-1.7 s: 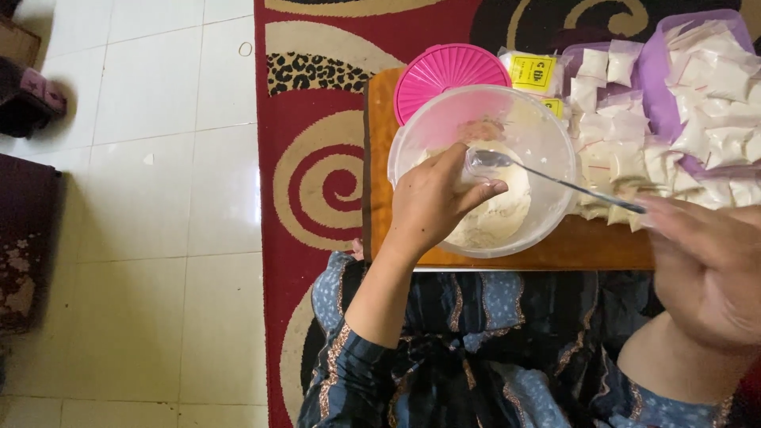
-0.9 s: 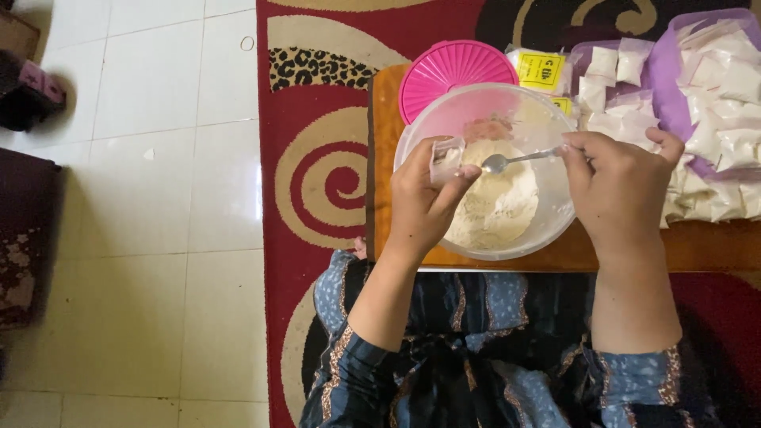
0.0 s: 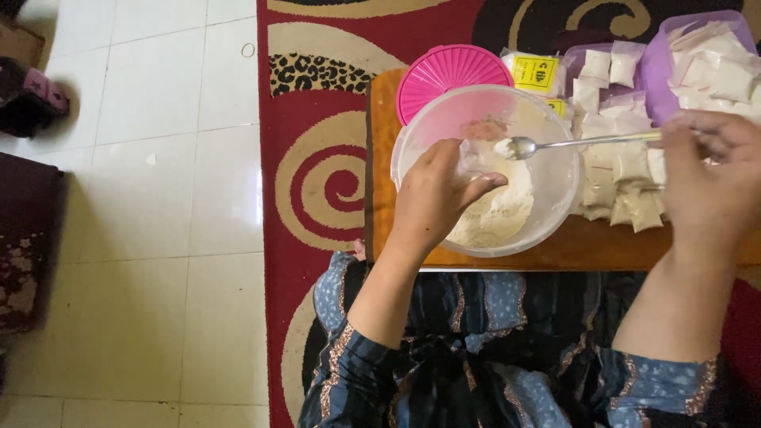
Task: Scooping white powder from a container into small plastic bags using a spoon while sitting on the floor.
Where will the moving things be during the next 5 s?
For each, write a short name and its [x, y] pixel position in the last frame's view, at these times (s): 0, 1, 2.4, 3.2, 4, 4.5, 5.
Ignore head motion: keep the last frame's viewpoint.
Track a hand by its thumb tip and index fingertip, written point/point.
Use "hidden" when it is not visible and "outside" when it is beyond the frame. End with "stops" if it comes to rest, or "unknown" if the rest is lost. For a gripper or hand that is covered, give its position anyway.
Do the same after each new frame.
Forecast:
long metal spoon: [589, 141] [541, 179] [526, 162] [571, 156] [614, 157] hidden hidden
left hand: [503, 182]/[462, 154] [509, 183]/[470, 173] [502, 182]/[467, 148] [507, 195]/[468, 175] [502, 183]/[470, 165] [501, 172]/[461, 146] [492, 180]/[460, 138]
right hand: [680, 131]/[685, 118] [601, 191]/[618, 186] [572, 144]/[574, 134] [676, 126]/[688, 118] [733, 201]/[701, 186] [495, 169]/[501, 165] [487, 171]/[500, 151]

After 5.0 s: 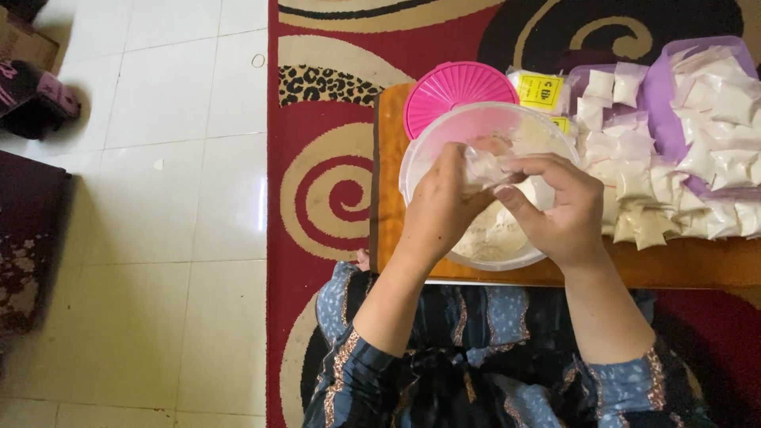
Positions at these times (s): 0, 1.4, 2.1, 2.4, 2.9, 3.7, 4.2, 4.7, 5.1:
small clear zip bag: [484, 170] [489, 178] [492, 182] [492, 184] [492, 187] [492, 186] [491, 182] [495, 194] [493, 184]
left hand: [495, 196]/[464, 155] [473, 169]/[474, 168] [479, 178]/[479, 156] [479, 181]/[480, 156] [479, 187]/[481, 161] [470, 184]/[459, 175] [466, 178]/[442, 171] [483, 190]/[467, 181] [470, 176]/[444, 187]
right hand: [490, 188]/[503, 168] [496, 178]/[506, 162] [502, 175]/[508, 166] [506, 177]/[517, 173] [495, 185]/[504, 171] [500, 181]/[519, 176] [512, 175]/[530, 173] [493, 188]/[503, 178] [505, 177]/[517, 169]

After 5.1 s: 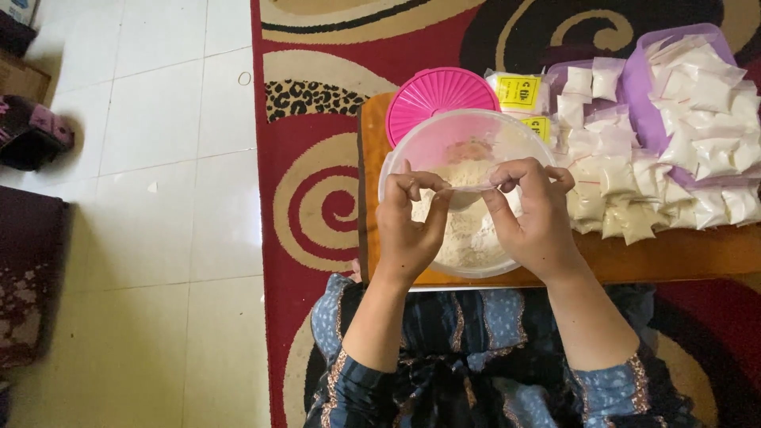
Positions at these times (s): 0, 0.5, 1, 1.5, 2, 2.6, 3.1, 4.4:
small clear zip bag: [467, 195] [467, 186] [468, 178] [670, 155] [645, 169] stops
small clear zip bag: hidden hidden hidden hidden hidden hidden [578, 139] [534, 148]
left hand: [445, 188]/[417, 202] [443, 183]/[409, 199] [439, 177]/[417, 184] [443, 184]/[427, 176] [439, 189]/[427, 179] [441, 187]/[435, 170] [442, 187]/[436, 174] [465, 194]/[464, 185]
right hand: [482, 186]/[492, 178] [450, 222]/[472, 149] [463, 195]/[481, 173] [666, 172]/[701, 145] [620, 162]/[629, 158] [526, 168]/[535, 163] [583, 150]/[579, 138] [563, 150]/[583, 121]

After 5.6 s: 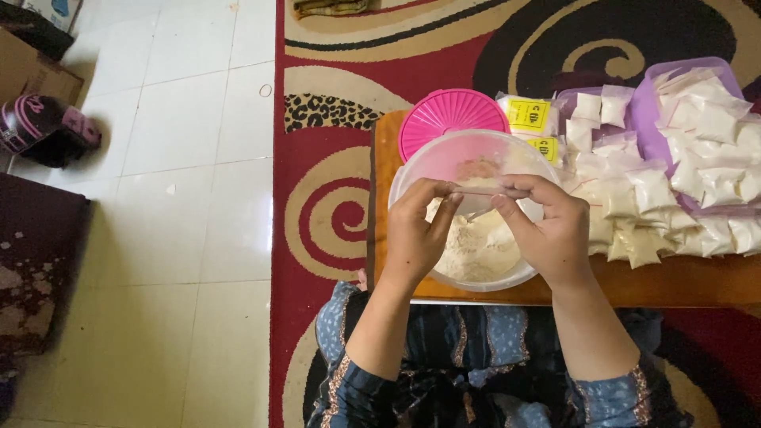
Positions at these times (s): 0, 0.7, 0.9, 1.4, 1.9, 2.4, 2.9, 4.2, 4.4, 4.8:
small clear zip bag: [478, 196] [478, 203] [478, 206] [477, 208] [471, 209] [471, 208] [466, 210] [475, 215] stops
left hand: [458, 193]/[458, 193] [462, 196]/[460, 197] [464, 198]/[463, 200] [461, 197]/[459, 197] [457, 198]/[459, 187] [458, 199]/[467, 189] [458, 208]/[467, 197] [466, 208]/[467, 204] stops
right hand: [494, 195]/[501, 189] [499, 201]/[503, 193] [495, 205]/[496, 196] [497, 205]/[494, 197] [486, 208]/[485, 204] [488, 206]/[495, 197] [479, 215]/[491, 195] [492, 205]/[483, 202] stops

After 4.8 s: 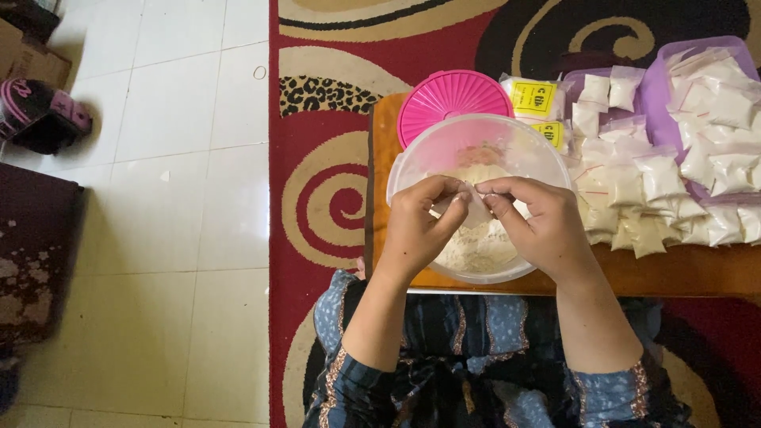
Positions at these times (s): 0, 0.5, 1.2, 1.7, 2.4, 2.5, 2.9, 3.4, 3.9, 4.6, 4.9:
long metal spoon: hidden hidden hidden hidden hidden hidden hidden hidden [497, 194] [508, 172] [496, 175]
small clear zip bag: [476, 204] [473, 204] [480, 204] [473, 194] [477, 185] [484, 186] [479, 190] [476, 195] [459, 187] [444, 183] [446, 184]
left hand: [461, 198]/[466, 195] [461, 200]/[465, 195] [466, 212]/[468, 213] [465, 203]/[469, 184] [491, 212]/[470, 144] [487, 215]/[476, 155] [479, 206]/[466, 180] [488, 206]/[472, 186] [483, 194]/[459, 172] [472, 190]/[452, 181] [474, 190]/[453, 182]
right hand: [492, 191]/[480, 191] [468, 218]/[480, 184] [492, 198]/[487, 205] [482, 205]/[486, 215] [521, 181]/[495, 198] [514, 184]/[490, 202] [496, 190]/[483, 212] [510, 208]/[471, 203] [529, 176]/[517, 153] [543, 153]/[535, 156] [535, 151]/[533, 155]

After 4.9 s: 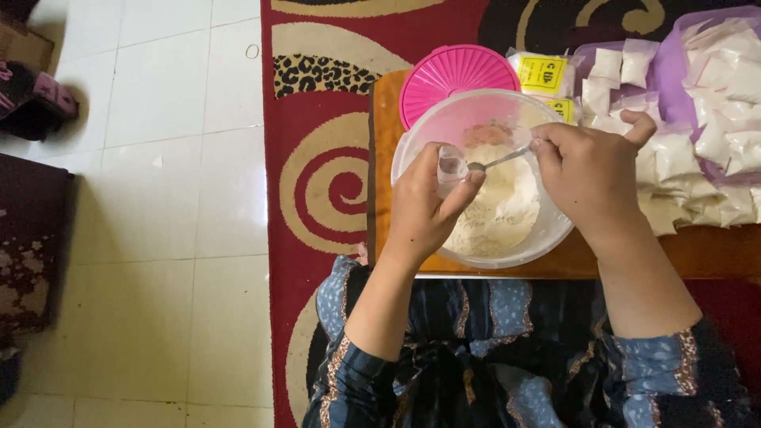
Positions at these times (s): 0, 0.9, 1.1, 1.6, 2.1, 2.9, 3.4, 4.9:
long metal spoon: [502, 159] [577, 140] [603, 128] [537, 177] [587, 150] [520, 182] [591, 150] [531, 182]
small clear zip bag: [451, 168] [476, 170] [480, 173] [477, 174] [462, 163] [462, 168] [479, 175] [461, 170]
left hand: [481, 174]/[458, 166] [495, 187]/[462, 170] [495, 192]/[465, 171] [494, 192]/[468, 167] [489, 174]/[461, 152] [492, 179]/[460, 161] [499, 194]/[468, 168] [491, 181]/[466, 171]
right hand: [542, 133]/[540, 138] [656, 115]/[659, 103] [711, 101]/[718, 85] [603, 162]/[598, 178] [693, 156]/[698, 141] [559, 156]/[555, 152] [677, 128]/[681, 113] [587, 157]/[574, 162]

